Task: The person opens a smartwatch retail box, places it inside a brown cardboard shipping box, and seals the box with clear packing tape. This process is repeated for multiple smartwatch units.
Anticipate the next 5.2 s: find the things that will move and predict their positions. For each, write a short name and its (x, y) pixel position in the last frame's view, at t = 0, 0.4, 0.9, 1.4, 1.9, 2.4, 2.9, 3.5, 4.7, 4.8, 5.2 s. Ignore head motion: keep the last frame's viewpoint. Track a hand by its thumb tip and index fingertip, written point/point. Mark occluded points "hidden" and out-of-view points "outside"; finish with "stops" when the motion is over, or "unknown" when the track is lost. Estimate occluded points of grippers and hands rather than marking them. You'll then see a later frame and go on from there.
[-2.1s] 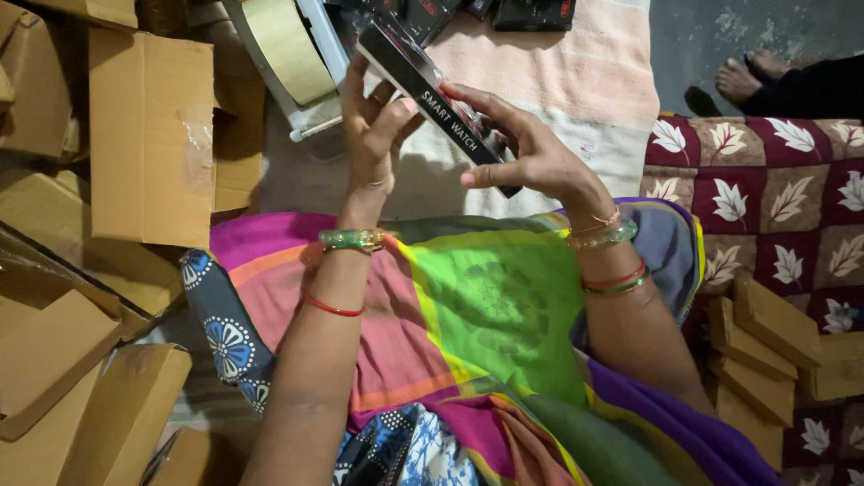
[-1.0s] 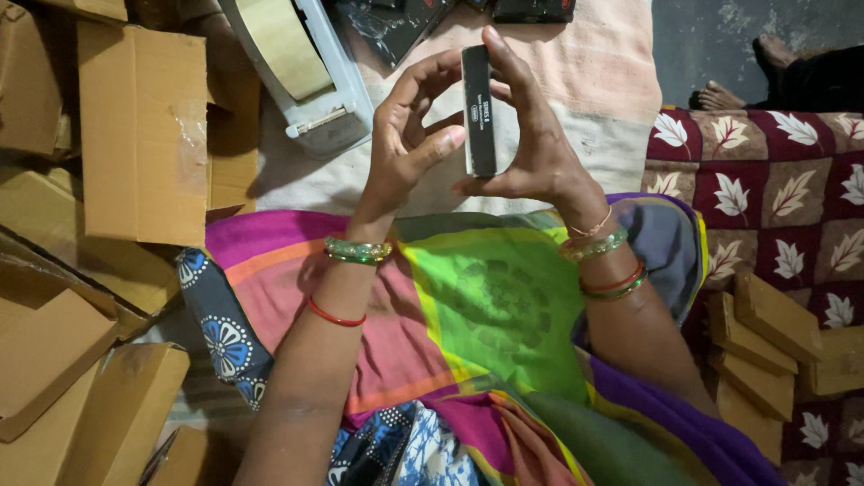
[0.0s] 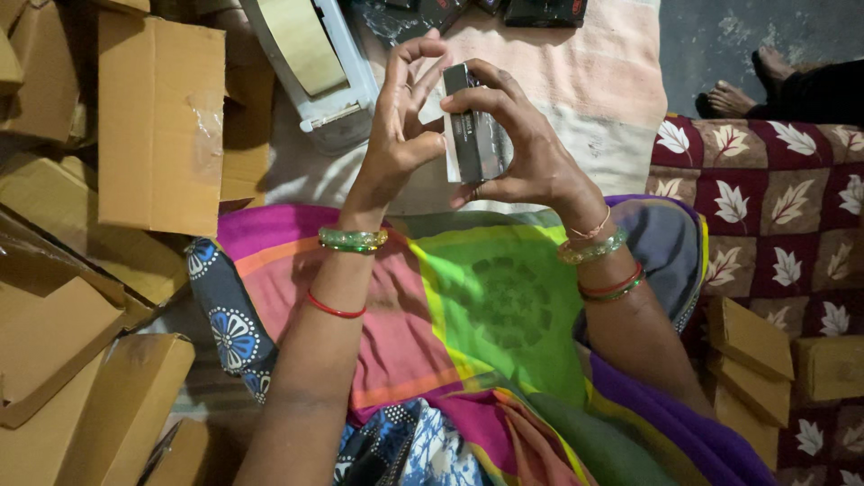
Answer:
black smartwatch retail box: (468, 124) (492, 101) (465, 118) (476, 120) (489, 101) (485, 102) (516, 94) (538, 87) (429, 104) (426, 104) (413, 103)
white smartwatch tray: (451, 142) (479, 117) (440, 115) (445, 119) (462, 107) (438, 123) (410, 105) (352, 90) (390, 108) stops
left hand: (438, 137)/(430, 54) (476, 174)/(458, 56) (441, 118)/(407, 22) (410, 91)/(395, 24) (446, 100)/(390, 34) (428, 120)/(426, 67) (347, 73)/(416, 52) (292, 86)/(298, 42) (355, 97)/(357, 68) (353, 97)/(368, 65) (354, 90)/(397, 59)
right hand: (454, 205)/(453, 108) (476, 179)/(482, 67) (464, 197)/(467, 62) (476, 177)/(460, 110) (496, 134)/(461, 113) (490, 129)/(467, 114) (573, 59)/(523, 55) (598, 34)/(513, 52) (429, 144)/(453, 67) (420, 148)/(448, 61) (413, 157)/(439, 68)

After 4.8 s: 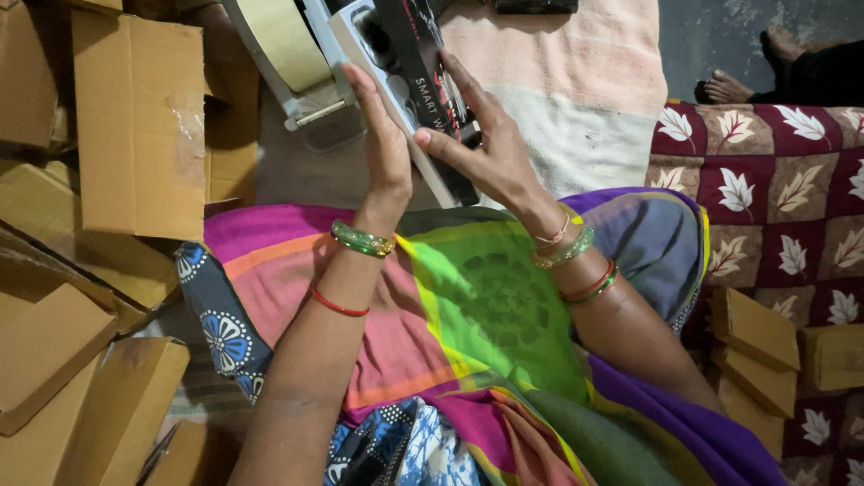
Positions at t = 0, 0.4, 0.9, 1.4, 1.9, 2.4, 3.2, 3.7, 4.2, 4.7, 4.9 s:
black smartwatch retail box: (425, 94) (413, 94) (408, 77) (421, 80) (409, 79) (316, 53) (128, 29) (149, 28) (170, 25) outside (351, 42)
grey tape dispenser with tape roll: (294, 61) (294, 61) (294, 61) (294, 61) (294, 61) (294, 61) (303, 5) (427, 90) (536, 30) outside outside
left hand: (349, 87)/(365, 52) (350, 80)/(395, 46) (336, 67)/(387, 33) (326, 48)/(372, 10) (421, 87)/(406, 38) (275, 59)/(247, 49) (88, 74)/(103, 55) (110, 59)/(125, 42) (130, 57)/(138, 43) (226, 20)/(210, 2) (321, 35)/(293, 7)
right hand: (419, 141)/(448, 49) (412, 150)/(440, 56) (416, 171)/(434, 59) (436, 167)/(438, 59) (428, 161)/(443, 56) (465, 82)/(486, 19) (339, 88)/(392, 17) (457, 146)/(530, 100) (525, 103)/(607, 85) (556, 55)/(639, 19) (551, 68)/(650, 14)

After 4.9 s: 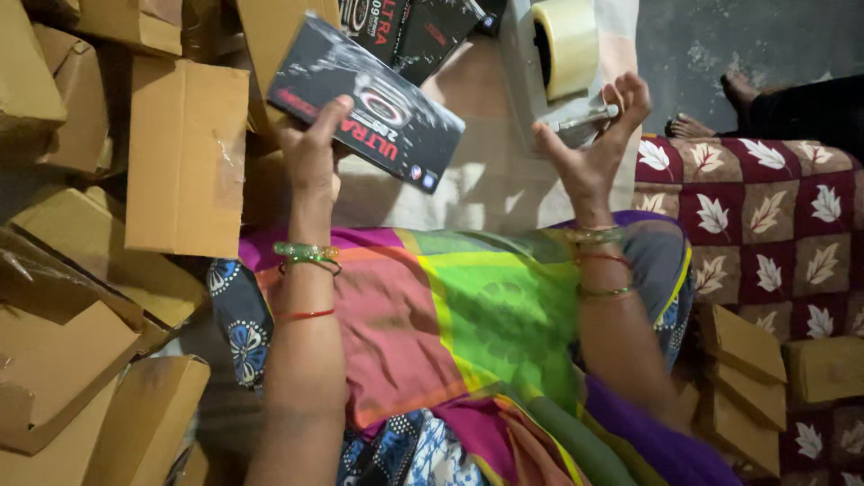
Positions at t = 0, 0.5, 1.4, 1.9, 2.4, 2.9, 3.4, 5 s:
black smartwatch retail box: (367, 105) (407, 142) (410, 128) (436, 131) (426, 171) (382, 185) (415, 197) (563, 105)
brown cardboard shipping box: (277, 40) (277, 40) (277, 40) (277, 40) (277, 40) (281, 81) (287, 74) (368, 52)
strip of clear tape: hidden hidden (585, 127) (621, 146) (593, 143) (539, 143) hidden hidden
left hand: (342, 100)/(318, 78) (392, 122)/(387, 107) (382, 113)/(380, 102) (397, 118)/(389, 111) (386, 172)/(380, 160) (314, 118)/(259, 112) (384, 174)/(348, 166) (359, 16)/outside
right hand: (541, 124)/(621, 81) (578, 94)/(587, 113) (586, 143)/(587, 148) (611, 152)/(620, 150) (581, 151)/(585, 147) (528, 159)/(536, 146) (457, 196)/(501, 109) (624, 149)/(762, 82)

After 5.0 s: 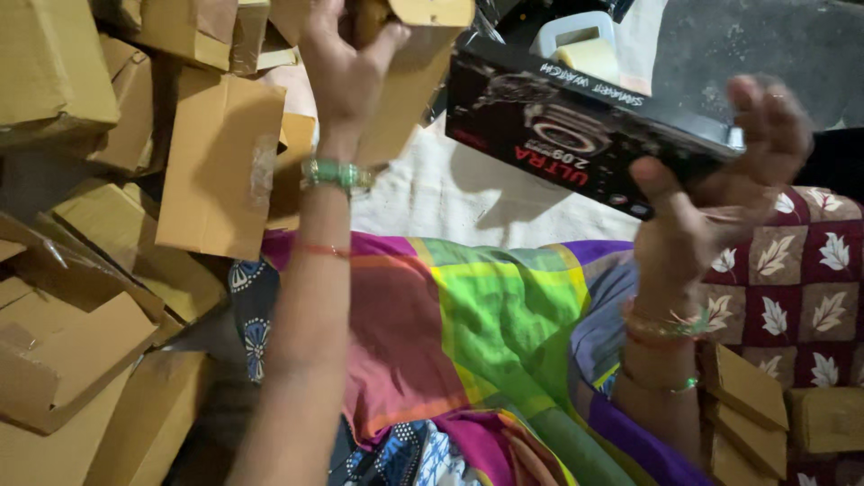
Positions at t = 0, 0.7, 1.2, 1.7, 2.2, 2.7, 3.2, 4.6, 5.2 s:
black smartwatch retail box: (581, 128) (650, 107) (644, 98) (509, 149) (489, 147) hidden hidden hidden hidden
brown cardboard shipping box: (402, 74) (482, 168) (484, 160) (483, 170) (480, 155) (473, 155) (469, 158) (469, 155) (466, 147)
strip of clear tape: hidden hidden hidden hidden hidden hidden hidden (497, 137) (472, 130)
left hand: (400, 42)/(384, 13) (440, 101)/(441, 91) (443, 108)/(466, 99) (444, 128)/(479, 105) (417, 119)/(460, 101) (435, 119)/(443, 86) (447, 138)/(461, 115) (483, 144)/(464, 127) (451, 107)/(437, 90)
right hand: (635, 170)/(762, 115) (718, 162)/(840, 107) (734, 139)/(805, 76) (577, 145)/(618, 59) (554, 132)/(630, 48) (522, 144)/(584, 65) (507, 146)/(575, 83) (476, 143)/(532, 67) (481, 173)/(480, 158)

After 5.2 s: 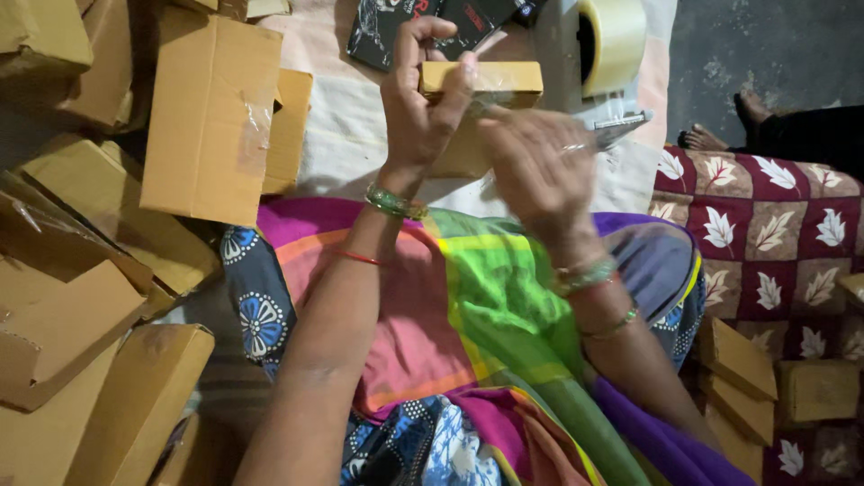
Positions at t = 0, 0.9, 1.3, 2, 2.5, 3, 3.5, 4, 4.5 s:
brown cardboard shipping box: (475, 111) (460, 116) (434, 95) (430, 114) (435, 115) (446, 114) (448, 139) (439, 139) (444, 105)
strip of clear tape: (489, 88) (476, 88) (505, 75) (498, 110) (503, 107) hidden hidden hidden hidden
left hand: (466, 63)/(451, 44) (469, 112)/(436, 62) (421, 109)/(344, 63) (394, 127)/(354, 94) (398, 118)/(382, 100) (351, 96)/(344, 88) (443, 137)/(420, 90) (429, 132)/(365, 99) (335, 86)/(351, 83)
right hand: (497, 134)/(499, 117) (510, 99)/(521, 102) (525, 97)/(531, 100) (416, 134)/(440, 75) (479, 133)/(521, 99) (522, 157)/(516, 112) (433, 192)/(452, 122) (459, 167)/(527, 121) (527, 143)/(540, 103)

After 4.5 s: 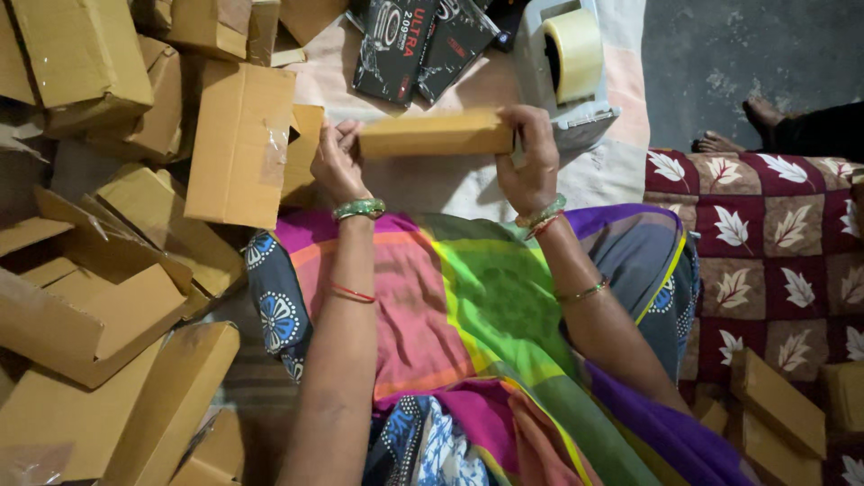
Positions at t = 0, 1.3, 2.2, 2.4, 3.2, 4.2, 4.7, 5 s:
brown cardboard shipping box: (436, 135) (440, 159) (724, 231) stops
black smartwatch retail box: (394, 46) (394, 46) (394, 46) (394, 46) (381, 81) (433, 125) (417, 125) (416, 125)
left hand: (337, 126)/(352, 123) (381, 150)/(381, 141) (388, 136)/(393, 136) (366, 133)/(369, 127) (350, 115)/(346, 117) (446, 141)/(432, 118) (430, 129)/(423, 114) (427, 130)/(420, 112)
right hand: (502, 155)/(505, 118) (482, 158)/(500, 146) (779, 186)/(793, 187) (675, 142)/(685, 132) (416, 117)/(427, 103) (449, 177)/(458, 140) (444, 176)/(451, 138) (441, 177)/(449, 137)

